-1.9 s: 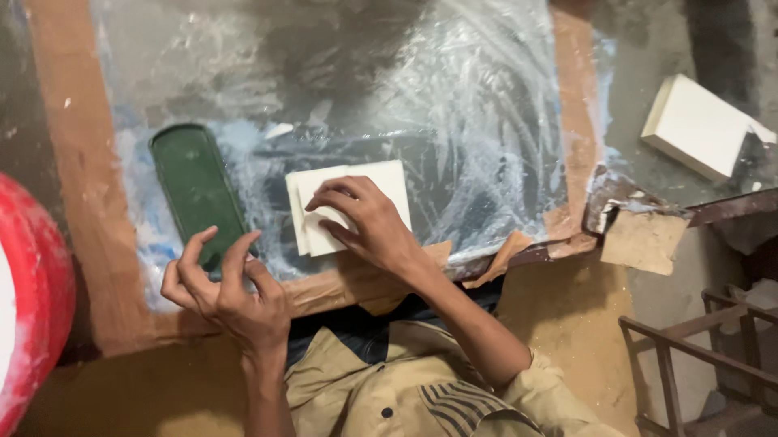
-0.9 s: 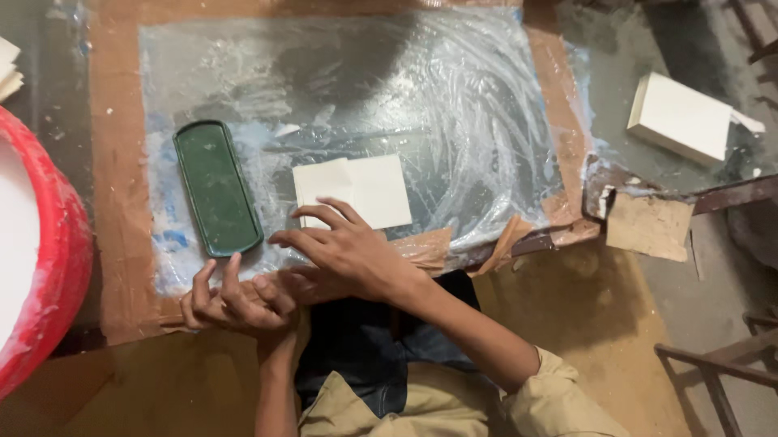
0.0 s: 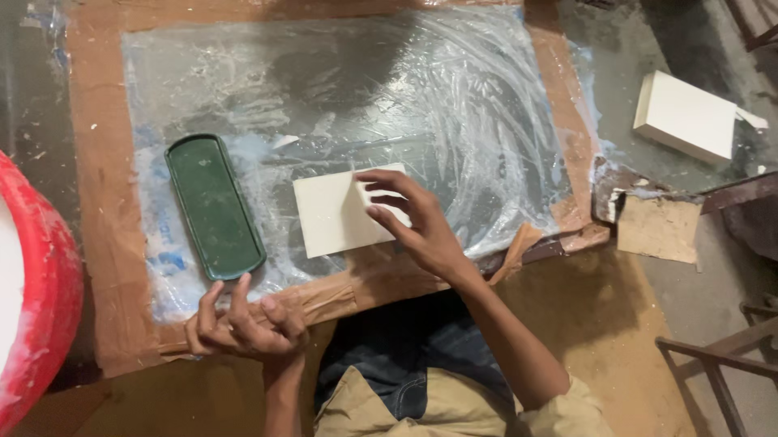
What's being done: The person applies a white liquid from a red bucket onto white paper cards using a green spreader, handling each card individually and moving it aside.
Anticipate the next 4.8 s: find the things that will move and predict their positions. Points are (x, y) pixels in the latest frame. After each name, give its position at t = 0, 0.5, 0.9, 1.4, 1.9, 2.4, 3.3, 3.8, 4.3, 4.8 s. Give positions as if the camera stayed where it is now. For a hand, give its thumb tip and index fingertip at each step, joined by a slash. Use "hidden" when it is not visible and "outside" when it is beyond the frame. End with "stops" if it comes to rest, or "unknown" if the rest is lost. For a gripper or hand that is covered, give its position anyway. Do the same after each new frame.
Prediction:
small bunch of folded white cards: (351, 210) (350, 212) (345, 202) (400, 239) (397, 243) (389, 248) (373, 233) (380, 253) (386, 253) (387, 253)
left hand: (263, 301)/(245, 280) (260, 299)/(247, 278) (265, 292)/(253, 273) (394, 251)/(384, 236) (392, 250)/(388, 235) (377, 241)/(376, 245) (323, 245)/(325, 250) (353, 250)/(358, 242) (365, 255)/(357, 237) (373, 253)/(359, 232)
right hand: (370, 208)/(359, 180) (335, 215)/(363, 173) (359, 194)/(360, 176) (411, 215)/(393, 192) (402, 215)/(387, 200) (423, 218)/(381, 203) (450, 207)/(399, 207) (391, 230)/(379, 221) (401, 220)/(381, 214) (412, 208)/(383, 205)

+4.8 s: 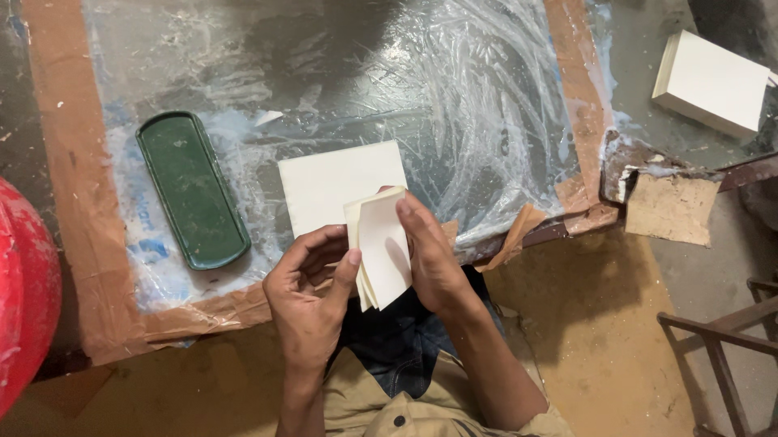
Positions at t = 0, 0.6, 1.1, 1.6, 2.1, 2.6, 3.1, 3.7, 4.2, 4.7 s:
green spreader brush: (193, 191) (193, 191) (193, 191) (193, 191) (193, 191) (193, 191) (193, 191) (246, 206) (503, 161) (146, 193)
small bunch of folded white cards: (378, 248) (378, 250) (370, 237) (394, 228) (405, 244) (349, 209) (344, 198) (345, 190) stops
left hand: (357, 252)/(345, 228) (366, 259)/(334, 224) (330, 241)/(305, 223) (307, 187)/(301, 162) (364, 236)/(360, 240) (302, 195)/(284, 214) (257, 198)/(171, 173) (286, 229)/(266, 174) (516, 183)/(521, 141) (185, 206)/(147, 180)
right hand: (402, 202)/(373, 197) (362, 271)/(376, 201) (423, 235)/(378, 195) (485, 217)/(469, 216) (444, 215)/(438, 213) (386, 181)/(401, 177) (384, 178)/(404, 145) (390, 185)/(402, 149) (474, 178)/(481, 166) (444, 128)/(431, 151)

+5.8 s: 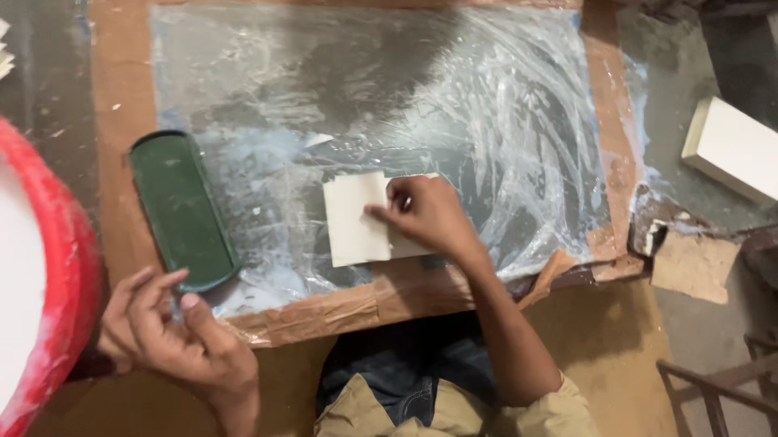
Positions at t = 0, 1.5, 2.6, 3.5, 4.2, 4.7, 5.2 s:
green spreader brush: (185, 211) (258, 210) (221, 208) (223, 205) (223, 200) (226, 204) (305, 196)
small bunch of folded white cards: (377, 218) (398, 222) (398, 222) (402, 218) (399, 219) (402, 225) (406, 221)
left hand: (186, 285)/(181, 269) (308, 226)/(282, 171) (249, 230)/(232, 200) (258, 225)/(238, 191) (266, 216)/(242, 173) (267, 221)/(239, 173) (348, 223)/(328, 159)
right hand: (374, 198)/(389, 198) (553, 245)/(552, 239) (517, 163)/(497, 195) (496, 173)/(475, 194) (397, 183)/(396, 177) (406, 218)/(427, 227) (443, 226)/(463, 180)

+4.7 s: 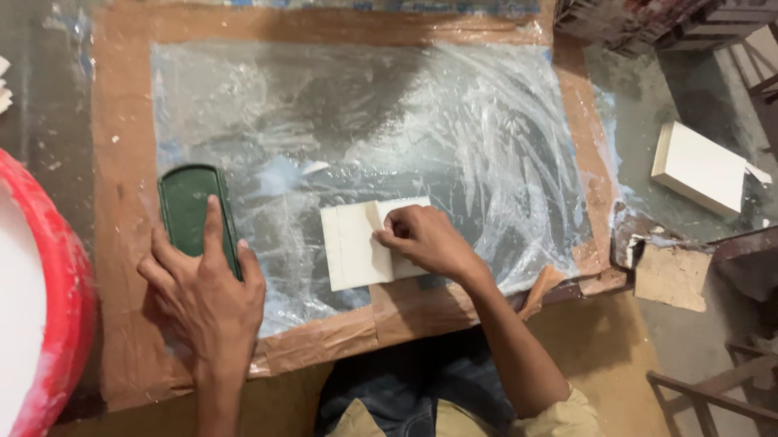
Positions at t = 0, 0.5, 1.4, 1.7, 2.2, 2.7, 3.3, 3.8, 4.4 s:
green spreader brush: (199, 233) (279, 219) (427, 202) (177, 245) (186, 255) stops
small bunch of folded white cards: (376, 243) (379, 237) (379, 237) (379, 237) (379, 237) (379, 237) (356, 238) (346, 245) (376, 264)
left hand: (242, 247)/(212, 202) (323, 243)/(300, 183) (439, 241)/(446, 183) (214, 257)/(175, 216) (420, 281)/(405, 263) (435, 272)/(422, 264) (383, 271)/(371, 266) (334, 292)/(322, 293) (298, 331)/(281, 331)
right hand: (379, 235)/(400, 244) (414, 239)/(429, 195) (597, 220)/(546, 239) (503, 213)/(467, 241) (507, 206)/(474, 231) (547, 227)/(515, 244) (422, 257)/(413, 230) (373, 266)/(363, 243) (394, 266)/(409, 257)

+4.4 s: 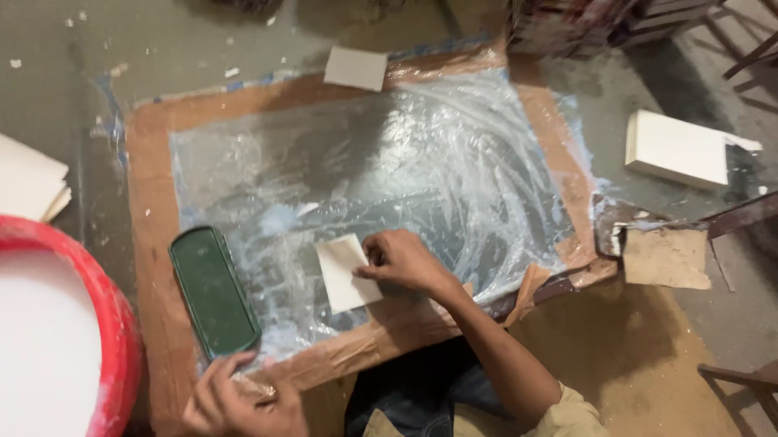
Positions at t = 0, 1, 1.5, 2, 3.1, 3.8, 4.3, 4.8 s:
small bunch of folded white cards: (348, 272) (295, 34) stops
stack of flat white cards: (681, 147) (681, 147) (662, 105) (689, 60) (345, 308) (332, 329) (342, 338) (350, 329)
right hand: (355, 271)/(370, 258) (616, 127)/(654, 132) (605, 137)/(646, 127) (573, 141)/(582, 113) (402, 277)/(397, 250) (395, 309)/(397, 281) (396, 318)/(393, 281) (404, 317)/(402, 294)

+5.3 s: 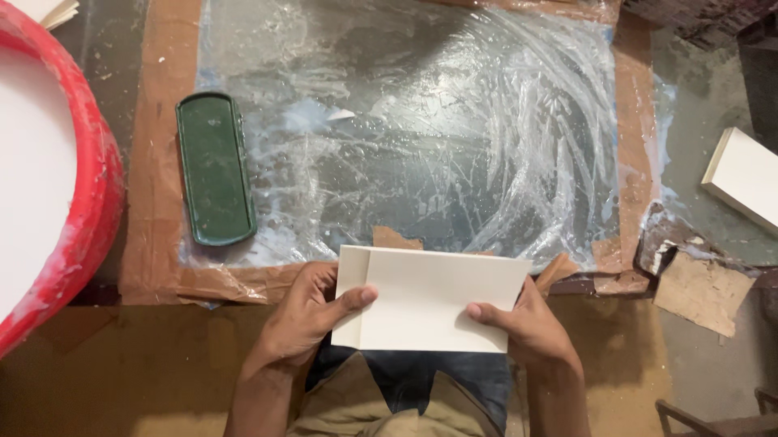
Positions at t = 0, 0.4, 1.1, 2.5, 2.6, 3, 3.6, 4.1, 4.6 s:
green spreader brush: (215, 169) (215, 169) (215, 169) (215, 169) (215, 169) (215, 169) (216, 147) (336, 177) (301, 180)
stack of flat white cards: (429, 299) (427, 281) (424, 285) (404, 203) (403, 204) (398, 195) stops
left hand: (377, 292)/(386, 288) (373, 279)/(375, 285) (369, 289)/(358, 288) (365, 206)/(300, 149) (364, 207)/(295, 151) (282, 182)/(200, 122) (269, 176)/(248, 118) (345, 207)/(335, 154) (336, 216)/(333, 163)
right hand: (470, 308)/(468, 269) (458, 297)/(462, 278) (469, 299)/(469, 279) (439, 209)/(451, 201) (437, 209)/(461, 184) (430, 203)/(447, 158) (431, 208)/(450, 162) (431, 209)/(449, 172) (431, 208)/(450, 174)

